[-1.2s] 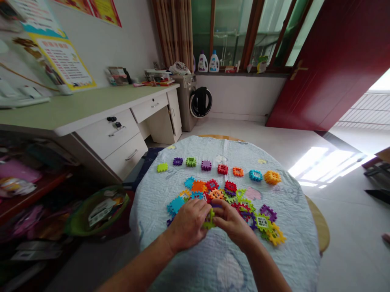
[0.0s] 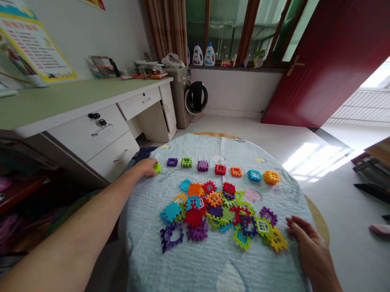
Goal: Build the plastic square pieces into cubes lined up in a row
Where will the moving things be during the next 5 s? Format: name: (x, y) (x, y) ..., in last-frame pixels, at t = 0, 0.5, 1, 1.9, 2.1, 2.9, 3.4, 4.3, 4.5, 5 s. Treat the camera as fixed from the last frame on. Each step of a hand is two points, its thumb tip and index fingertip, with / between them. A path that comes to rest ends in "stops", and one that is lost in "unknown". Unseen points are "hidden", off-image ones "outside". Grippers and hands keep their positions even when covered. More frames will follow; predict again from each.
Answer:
red square piece: (229, 188) (229, 188) (229, 188) (229, 188) (229, 188) (229, 187) (261, 196) (261, 203) hidden hidden
red square frame piece: (239, 213) (239, 213) (239, 213) (239, 213) (239, 213) (239, 213) (239, 213) (240, 215) (249, 200) (248, 204)
left hand: (154, 175)/(158, 166) (154, 174)/(158, 163) (170, 202)/(168, 188) (174, 206)/(174, 201) stops
right hand: (291, 222)/(291, 219) (289, 223)/(291, 220) (287, 223)/(287, 220) (276, 229)/(270, 222) (278, 228)/(271, 225) (234, 193)/(225, 187) (263, 197)/(260, 191) (243, 214)/(241, 215) (249, 200)/(245, 200) (246, 210)/(244, 197)

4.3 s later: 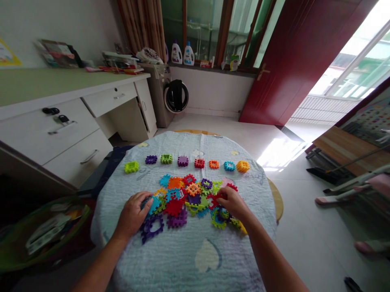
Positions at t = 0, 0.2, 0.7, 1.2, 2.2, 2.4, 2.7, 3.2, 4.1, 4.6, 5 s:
red square piece: (232, 187) hidden hidden hidden (232, 188) (231, 189) (230, 188) (202, 162) (198, 162) hidden hidden
red square frame piece: (215, 200) (222, 185) (222, 190) (224, 187) (232, 186) (231, 187) (230, 187) (202, 161) stops
left hand: (152, 200)/(152, 196) (152, 200)/(152, 196) (153, 200)/(152, 196) (153, 200)/(152, 197) (153, 200)/(152, 197) (152, 200)/(152, 197) (152, 200)/(152, 196) (152, 200)/(152, 196) (152, 200)/(153, 196) (157, 206)/(154, 195) (160, 211)/(156, 195)
right hand: (218, 199)/(217, 200) (223, 186)/(220, 186) (221, 196)/(220, 185) (228, 188)/(226, 189) (232, 192)/(230, 181) (231, 194)/(230, 183) (231, 193)/(232, 190) (202, 167)/(204, 160) (201, 169)/(198, 159) (208, 175)/(207, 161) (241, 198)/(242, 191)

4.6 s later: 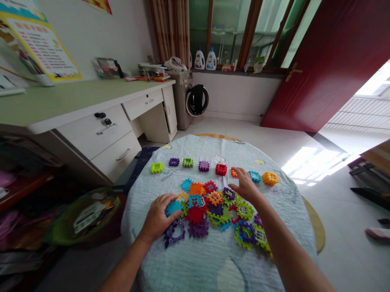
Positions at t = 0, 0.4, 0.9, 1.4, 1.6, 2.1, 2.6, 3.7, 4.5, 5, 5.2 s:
solid blue square piece: (174, 208) (174, 208) (175, 200) (174, 206) (174, 206) (174, 206) (177, 204) (176, 199) (171, 185) (173, 185) (181, 190)
blue square piece: (187, 185) (187, 185) (187, 185) (188, 182) (182, 175) (172, 188) (172, 186) (172, 186) hidden hidden hidden
left hand: (180, 210)/(177, 199) (182, 216)/(179, 199) (179, 202)/(178, 193) (188, 189)/(190, 180) (180, 181)/(184, 177) (174, 197)/(177, 184) (178, 216)/(180, 198) (174, 194)/(178, 192) (167, 192)/(173, 180) (171, 192)/(174, 182) (180, 198)/(183, 187)
right hand: (231, 184)/(230, 169) (269, 215)/(270, 208) (272, 215)/(272, 212) (274, 215)/(272, 213) (275, 215)/(273, 213) (274, 216)/(273, 213) (274, 216)/(272, 213) (274, 216)/(273, 213) (274, 216)/(273, 214) (276, 215)/(275, 212) (268, 210)/(267, 205)

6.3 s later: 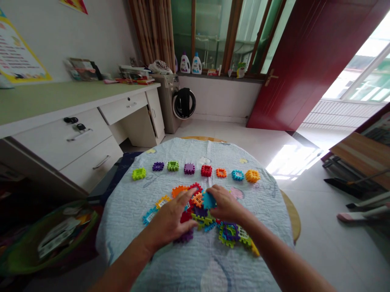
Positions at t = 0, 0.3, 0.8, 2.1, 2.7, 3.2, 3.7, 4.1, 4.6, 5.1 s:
solid blue square piece: (209, 200) (237, 171) stops
solid orange square piece: (179, 191) (179, 191) (179, 191) (179, 191) (180, 192) (171, 186) hidden hidden hidden hidden
orange square frame piece: hidden hidden hidden hidden hidden hidden (186, 194) (187, 195) (167, 192) (166, 193)
left hand: (194, 222)/(196, 190) (154, 203)/(148, 191) (150, 203)/(148, 198) (150, 197)/(151, 198) (177, 194)/(179, 186) (172, 192)/(177, 183) (183, 189)/(186, 186) (187, 195)/(189, 188) (170, 186)/(170, 186) (161, 204)/(166, 190)
right hand: (212, 209)/(206, 196) (240, 177)/(235, 166) (241, 178)/(236, 169) (248, 203)/(248, 199) (251, 202)/(249, 201) stops

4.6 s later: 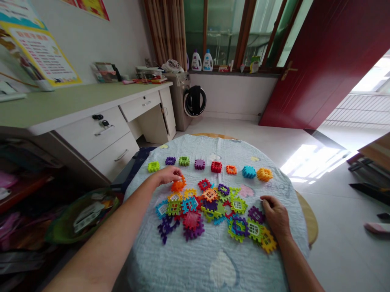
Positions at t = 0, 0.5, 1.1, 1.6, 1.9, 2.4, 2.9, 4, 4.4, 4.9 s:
orange square frame piece: (179, 185) (178, 186) (183, 182) (183, 182) (185, 181) (207, 192) (251, 177) (233, 167) stops
left hand: (182, 180)/(182, 179) (173, 195)/(178, 184) (181, 190)/(182, 180) (180, 188)/(182, 182) (182, 188)/(184, 180) (204, 199)/(210, 181) (187, 190)/(187, 174) (167, 187)/(167, 186) stops
right hand: (263, 201)/(261, 199) (263, 201)/(261, 199) (263, 201)/(261, 199) (263, 201)/(261, 199) (263, 200)/(260, 198) (206, 200)/(205, 186) (251, 184)/(248, 174) (233, 174)/(233, 165) (232, 175)/(231, 166) (240, 183)/(239, 176)

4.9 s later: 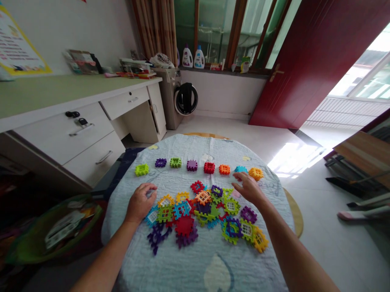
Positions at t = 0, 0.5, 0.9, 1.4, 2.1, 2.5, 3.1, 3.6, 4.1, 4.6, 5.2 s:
dark purple square piece: (217, 191) (217, 191) (217, 191) (217, 191) (217, 191) (217, 191) (217, 191) (217, 191) (217, 191) (216, 190) (206, 194)
right hand: (233, 184)/(231, 177) (253, 194)/(250, 193) (250, 195)/(248, 196) (250, 195)/(248, 195) unknown

